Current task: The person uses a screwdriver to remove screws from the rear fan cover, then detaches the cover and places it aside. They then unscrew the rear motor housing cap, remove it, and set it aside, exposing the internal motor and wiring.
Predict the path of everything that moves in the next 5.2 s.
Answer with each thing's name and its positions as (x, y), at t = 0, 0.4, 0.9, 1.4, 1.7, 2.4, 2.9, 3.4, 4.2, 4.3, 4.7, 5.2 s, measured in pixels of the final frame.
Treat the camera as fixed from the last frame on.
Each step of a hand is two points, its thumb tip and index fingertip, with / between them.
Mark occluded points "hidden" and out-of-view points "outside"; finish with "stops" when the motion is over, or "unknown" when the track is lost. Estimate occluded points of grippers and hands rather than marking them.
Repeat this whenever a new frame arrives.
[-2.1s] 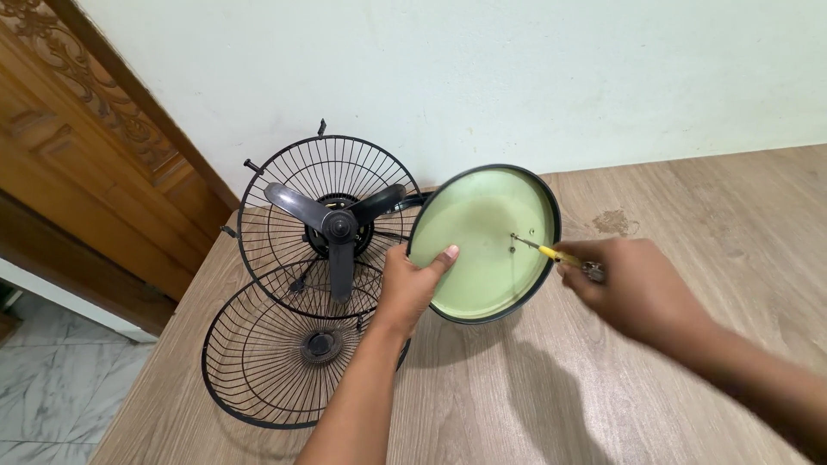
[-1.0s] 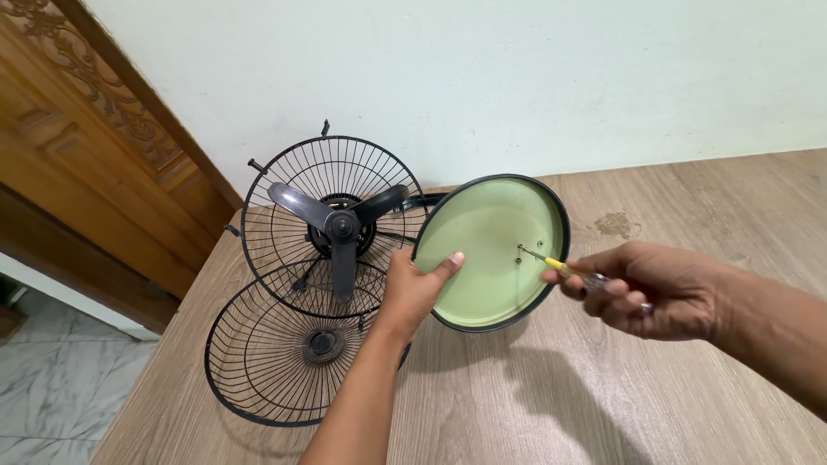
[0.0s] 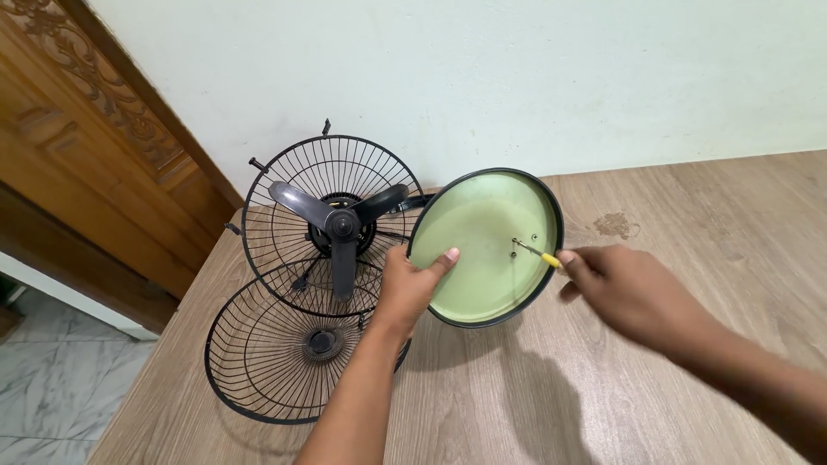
yellow and red screwdriver: (560, 266) (568, 274) (560, 274) (567, 288) (564, 276) (576, 269) (567, 225) (569, 229) (684, 305) (681, 303) (609, 272) (560, 273)
small metal screw: (514, 240) (515, 244) (512, 246) (510, 244) (511, 244) (514, 236) (517, 239) (518, 245) (637, 319) (635, 319) hidden hidden
left hand: (456, 253)/(455, 253) (457, 258)/(453, 259) (455, 260)/(453, 260) (453, 258)/(452, 258) (452, 256)/(449, 256) (453, 252)/(448, 250) (459, 255)/(454, 252) (461, 258)/(456, 257) (452, 267)/(448, 268) (450, 269)/(446, 272) (451, 267)/(446, 268) (456, 265)/(451, 265)
right hand: (562, 256)/(561, 264) (566, 273)/(570, 273) (565, 261)/(555, 271) (569, 271)/(565, 291) (562, 261)/(561, 282) (539, 287)/(574, 291) (523, 238)/(534, 251) (525, 248)/(527, 251) (642, 327)/(658, 333) (640, 326)/(656, 334) (610, 274)/(606, 297) (555, 277)/(561, 276)

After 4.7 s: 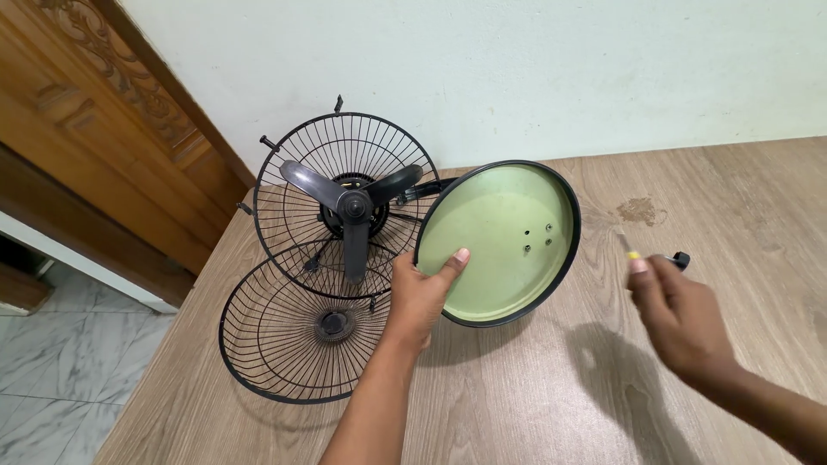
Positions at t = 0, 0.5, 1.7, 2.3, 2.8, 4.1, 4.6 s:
yellow and red screwdriver: (636, 262) (584, 262) (594, 267) (573, 237) (573, 230) (580, 239) (599, 248)
right hand: (637, 264)/(631, 288) (579, 266)/(584, 265) (582, 250)/(569, 260) (579, 234)/(576, 242) (583, 255)/(580, 234) (591, 241)/(590, 252) (598, 230)/(578, 237)

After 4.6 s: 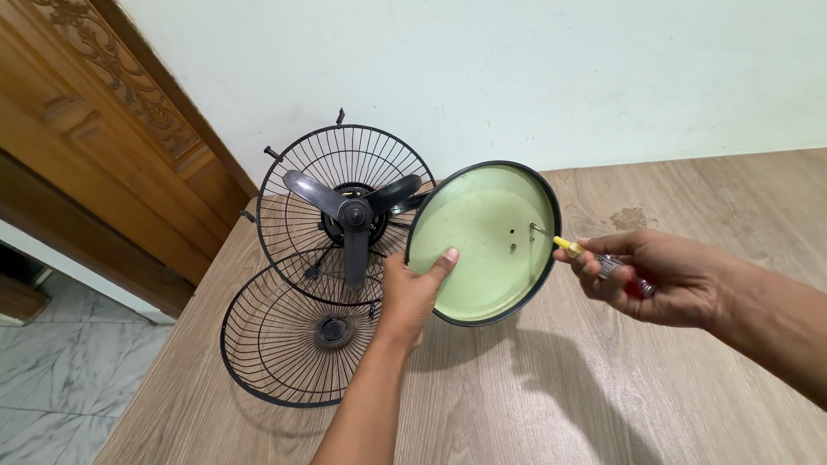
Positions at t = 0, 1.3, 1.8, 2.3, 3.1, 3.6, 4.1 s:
yellow and red screwdriver: (585, 256) (571, 247) (575, 256) (581, 264) (579, 267) (577, 269) (566, 248)
right hand: (584, 238)/(566, 245) (587, 253)/(594, 262) (572, 244)/(565, 265) (584, 251)/(565, 268) (582, 254)/(568, 267) (577, 255)/(561, 269) (584, 258)/(589, 242)

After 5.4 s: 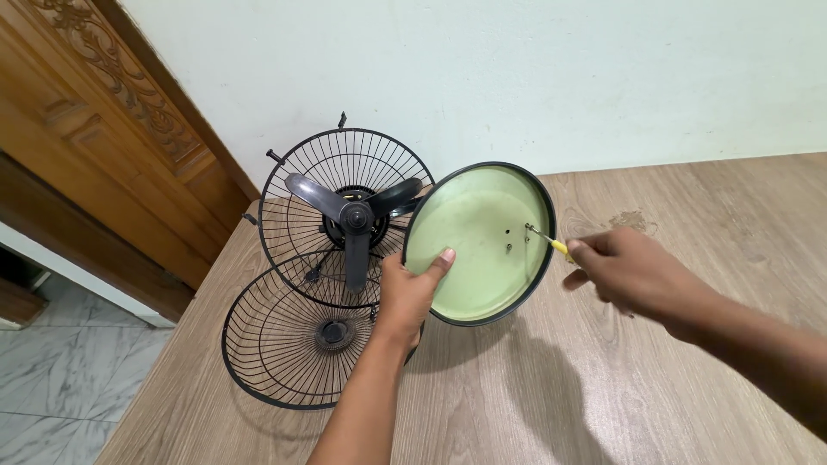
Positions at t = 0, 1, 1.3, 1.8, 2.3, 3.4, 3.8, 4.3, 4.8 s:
yellow and red screwdriver: (566, 252) (576, 260) (563, 244) (577, 254) (583, 267) (571, 260) (580, 254) (596, 235) (574, 215)
right hand: (581, 256)/(580, 261) (562, 251)/(544, 259) (587, 258)/(594, 254) (574, 266)/(582, 252) (575, 247)/(560, 270) (561, 266)/(571, 269) (560, 263)/(576, 263) (555, 239)/(573, 262) (541, 232)/(552, 232)

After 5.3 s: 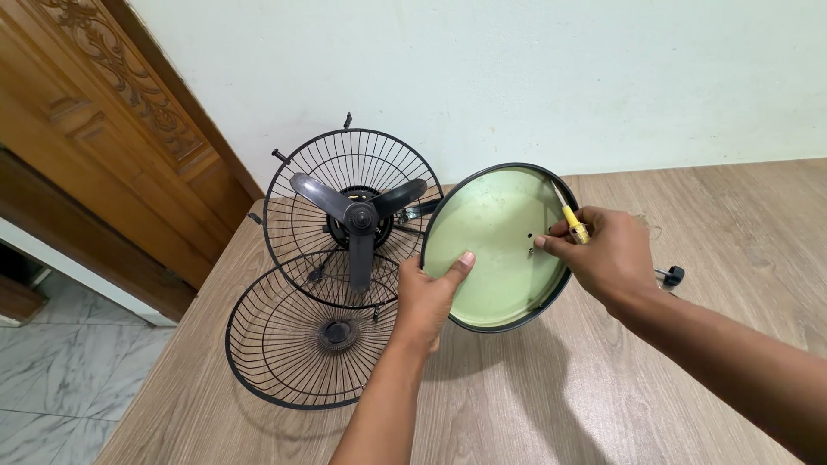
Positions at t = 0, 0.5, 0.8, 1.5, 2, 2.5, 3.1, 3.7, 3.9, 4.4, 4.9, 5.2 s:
yellow and red screwdriver: (579, 231) (561, 275) (551, 275) (551, 287) (547, 290) (688, 301) (560, 280) (560, 275) (562, 270) (560, 265) (585, 276) (547, 254)
small metal screw: (545, 236) hidden hidden hidden hidden (655, 309) hidden hidden hidden hidden hidden hidden
right hand: (539, 244)/(556, 237) (532, 294)/(541, 282) (531, 293)/(541, 287) (542, 300)/(562, 297) (528, 302)/(544, 293) (657, 309)/(681, 335) (553, 286)/(556, 275) (555, 280)/(555, 270) (561, 274)/(560, 267) (574, 274)/(570, 274) (579, 268)/(565, 277) (568, 277)/(566, 259)

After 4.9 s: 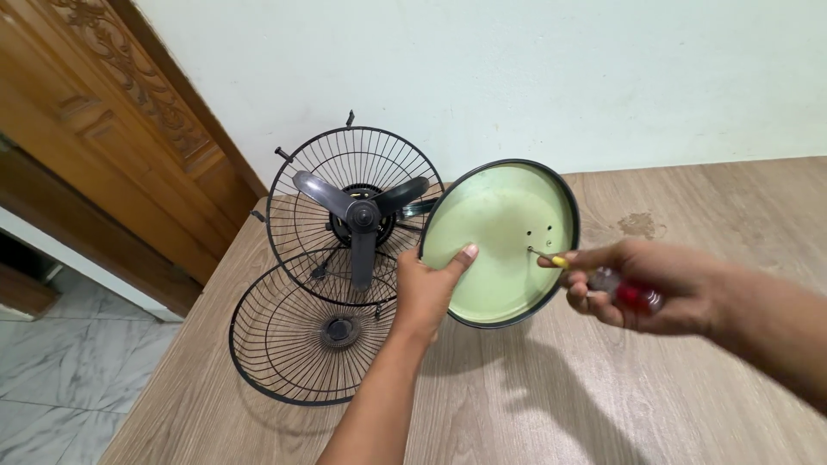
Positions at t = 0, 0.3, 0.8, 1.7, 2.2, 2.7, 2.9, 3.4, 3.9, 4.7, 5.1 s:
yellow and red screwdriver: (585, 273) (547, 251) (568, 265) (562, 257) (563, 265) (569, 262) (569, 250) (572, 262) (566, 251) (569, 272) (574, 271)
round green fan base with black rim: (500, 244) (491, 234) (484, 239) (483, 228) (479, 230) (473, 228) (475, 223) (476, 227) (477, 225) (483, 235) (486, 234)
small metal screw: (530, 249) (522, 238) (515, 245) (517, 233) (512, 237) (506, 234) (509, 229) (511, 231) (511, 231) (517, 240) (521, 238)
left hand: (475, 251)/(470, 245) (468, 243)/(463, 236) (459, 245)/(453, 238) (456, 236)/(450, 232) (451, 238)/(445, 231) (444, 235)/(440, 226) (447, 234)/(441, 225) (449, 235)/(443, 223) (450, 233)/(442, 221) (455, 244)/(450, 236) (456, 244)/(451, 234)
right hand: (579, 265)/(565, 274) (568, 274)/(566, 256) (558, 256)/(545, 257) (560, 265)/(549, 250) (561, 256)/(541, 249) (568, 245)/(557, 245) (576, 237)/(554, 240) (574, 250)/(548, 267) (558, 262)/(548, 240) (568, 257)/(552, 248) (563, 280)/(556, 265)

